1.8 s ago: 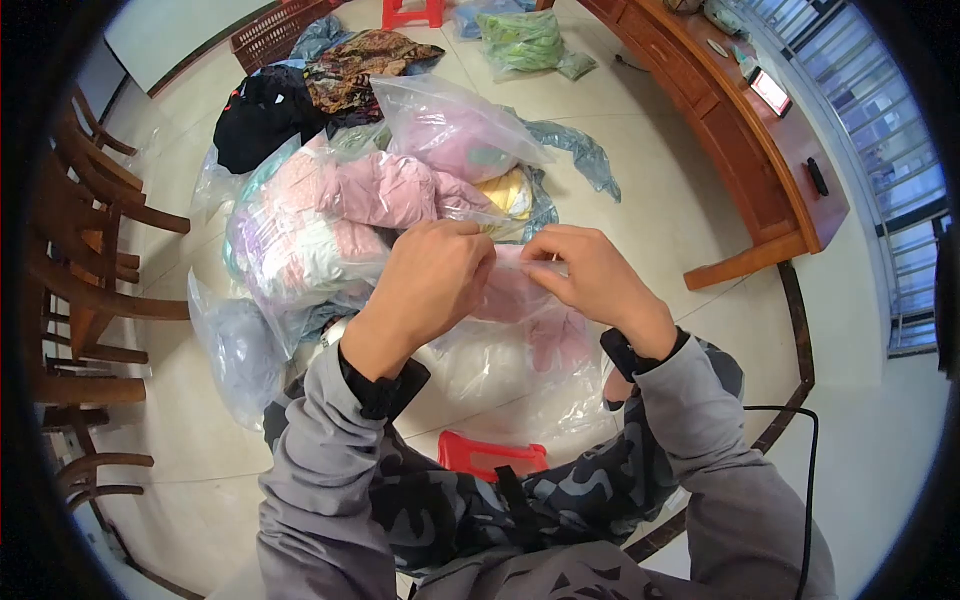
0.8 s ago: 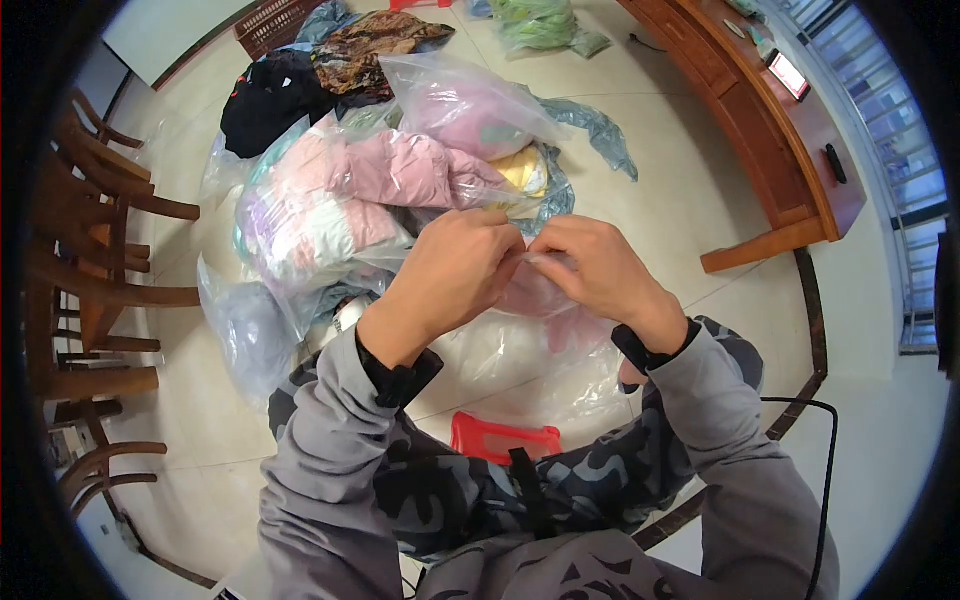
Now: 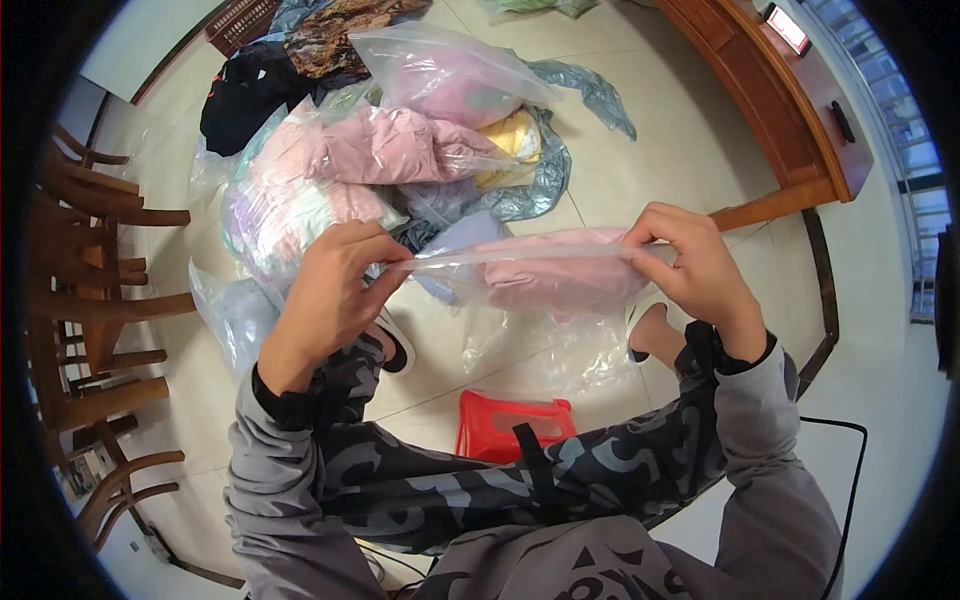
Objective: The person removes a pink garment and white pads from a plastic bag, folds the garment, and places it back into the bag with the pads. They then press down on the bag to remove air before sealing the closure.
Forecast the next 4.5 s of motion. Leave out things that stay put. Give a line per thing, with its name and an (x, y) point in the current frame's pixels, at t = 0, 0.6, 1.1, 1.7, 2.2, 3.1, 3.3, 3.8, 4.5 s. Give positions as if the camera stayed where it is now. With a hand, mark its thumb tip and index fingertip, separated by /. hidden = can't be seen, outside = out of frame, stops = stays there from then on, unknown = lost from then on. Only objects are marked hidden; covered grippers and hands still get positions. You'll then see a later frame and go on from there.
clear zip bag with folded pink garment: (549, 273) (570, 288) (574, 279) (557, 280) (550, 278) (554, 287) (557, 286) (560, 273) (564, 275)
left hand: (403, 268)/(400, 261) (552, 280)/(568, 243) (551, 269)/(544, 258) (524, 270)/(523, 258) (522, 269)/(522, 257) (525, 270)/(525, 257) (536, 271)/(538, 256) (537, 259)/(527, 254) (541, 259)/(533, 252)
right hand: (628, 255)/(638, 248) (596, 273)/(599, 260) (612, 265)/(610, 256) (588, 265)/(587, 256) (583, 267)/(580, 257) (573, 269)/(576, 255) (571, 266)/(573, 256) (585, 258)/(587, 246) (602, 261)/(605, 252)

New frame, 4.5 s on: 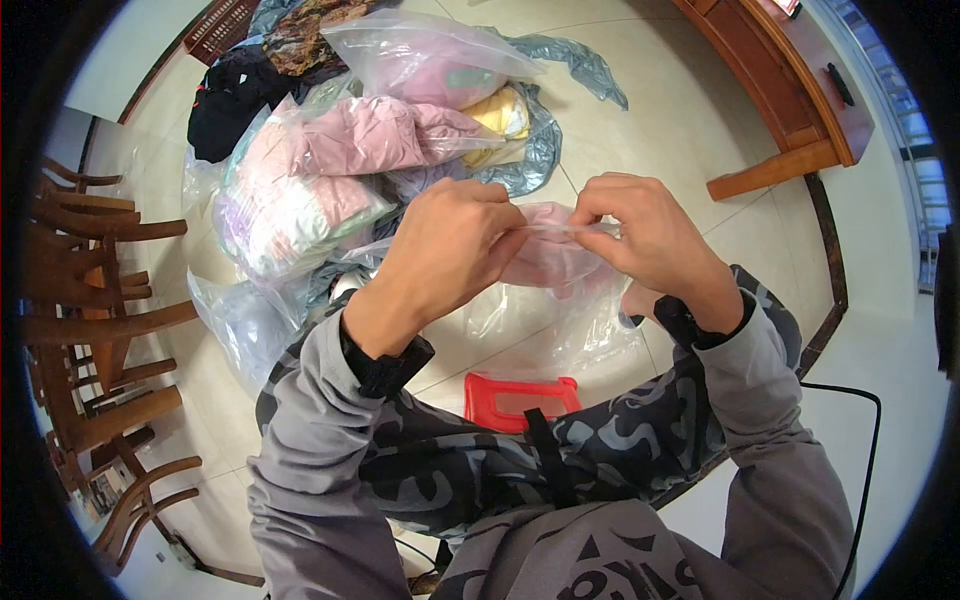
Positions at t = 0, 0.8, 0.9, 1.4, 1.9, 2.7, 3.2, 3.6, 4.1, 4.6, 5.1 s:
clear zip bag with folded pink garment: (543, 252) (543, 270) (547, 273) (568, 218) (575, 243) (555, 258) (555, 256) (551, 256) (555, 256) (574, 246) (597, 211)
left hand: (517, 237)/(509, 230) (516, 259)/(518, 243) (521, 263)/(521, 249) (437, 233)/(428, 226) (400, 243)/(392, 234) (548, 238)/(533, 237) (536, 239)/(525, 233) (526, 241)/(514, 234) (527, 238)/(516, 230) (556, 229)/(536, 219) (471, 238)/(464, 229)
right hand: (582, 235)/(586, 226) (549, 251)/(553, 241) (556, 253)/(557, 243) (673, 180)/(672, 176) (666, 187)/(666, 177) (600, 218)/(601, 204) (590, 224)/(588, 210) (586, 220)/(585, 210) (583, 216)/(582, 207) (593, 197)/(601, 196) (726, 118)/(705, 120)

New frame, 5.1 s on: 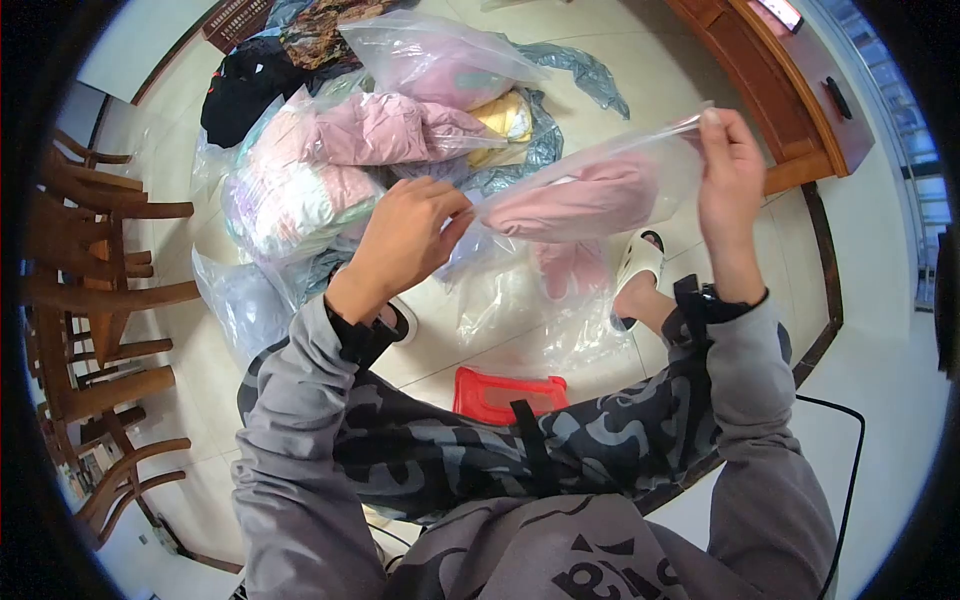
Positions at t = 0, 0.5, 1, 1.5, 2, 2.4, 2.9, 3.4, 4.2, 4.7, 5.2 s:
clear zip bag with folded pink garment: (582, 198) (531, 243) (518, 293) (509, 296) (510, 297) (512, 294) (518, 235) (553, 211) (571, 228) (592, 227) (527, 234)
left hand: (466, 220)/(460, 212) (476, 258)/(476, 248) (486, 315)/(483, 310) (485, 315)/(481, 308) (490, 315)/(486, 304) (490, 329)/(492, 304) (455, 206)/(449, 198) (498, 206)/(516, 187) (560, 258)/(519, 189) (558, 250)/(533, 173) (511, 245)/(507, 218)
right hand: (704, 115)/(686, 117) (601, 228)/(592, 227) (571, 297)/(570, 301) (513, 339)/(516, 292) (526, 327)/(511, 304) (527, 308)/(515, 299) (558, 222)/(545, 216) (602, 264)/(610, 218) (621, 221)/(586, 212) (628, 238)/(605, 200) (558, 241)/(553, 218)

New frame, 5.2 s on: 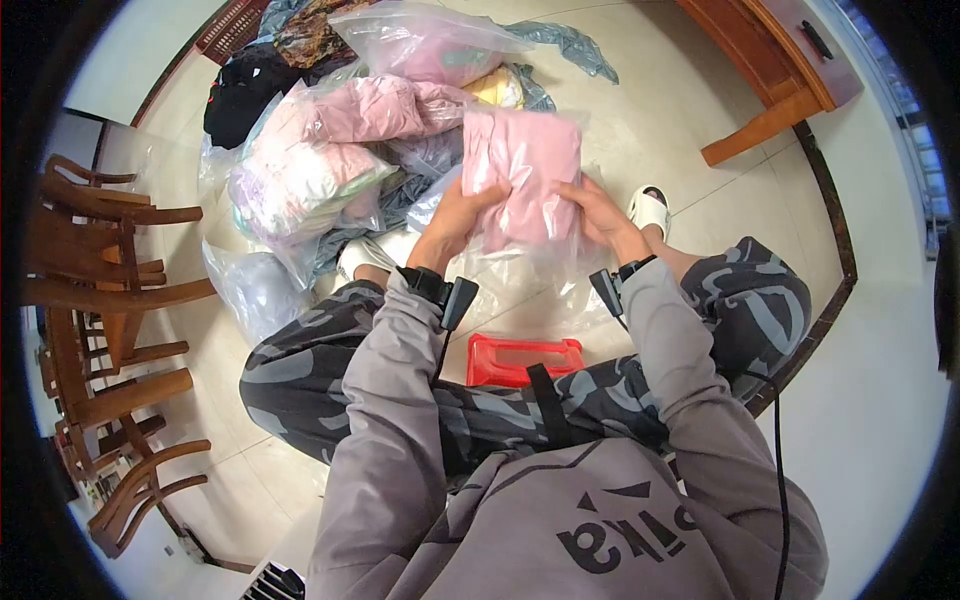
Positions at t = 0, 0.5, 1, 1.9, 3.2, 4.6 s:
clear zip bag with folded pink garment: (522, 180) (522, 212) (520, 202) (531, 222) (530, 215) (528, 269)
left hand: (506, 188)/(502, 168) (500, 206)/(503, 202) (490, 198)/(497, 190) (514, 221)/(518, 212) (480, 229)/(481, 219) (525, 281)/(521, 257)
right hand: (552, 181)/(547, 166) (563, 177)/(553, 185) (578, 159)/(564, 155) (586, 175)/(563, 167) (559, 215)/(552, 199) (544, 274)/(548, 264)

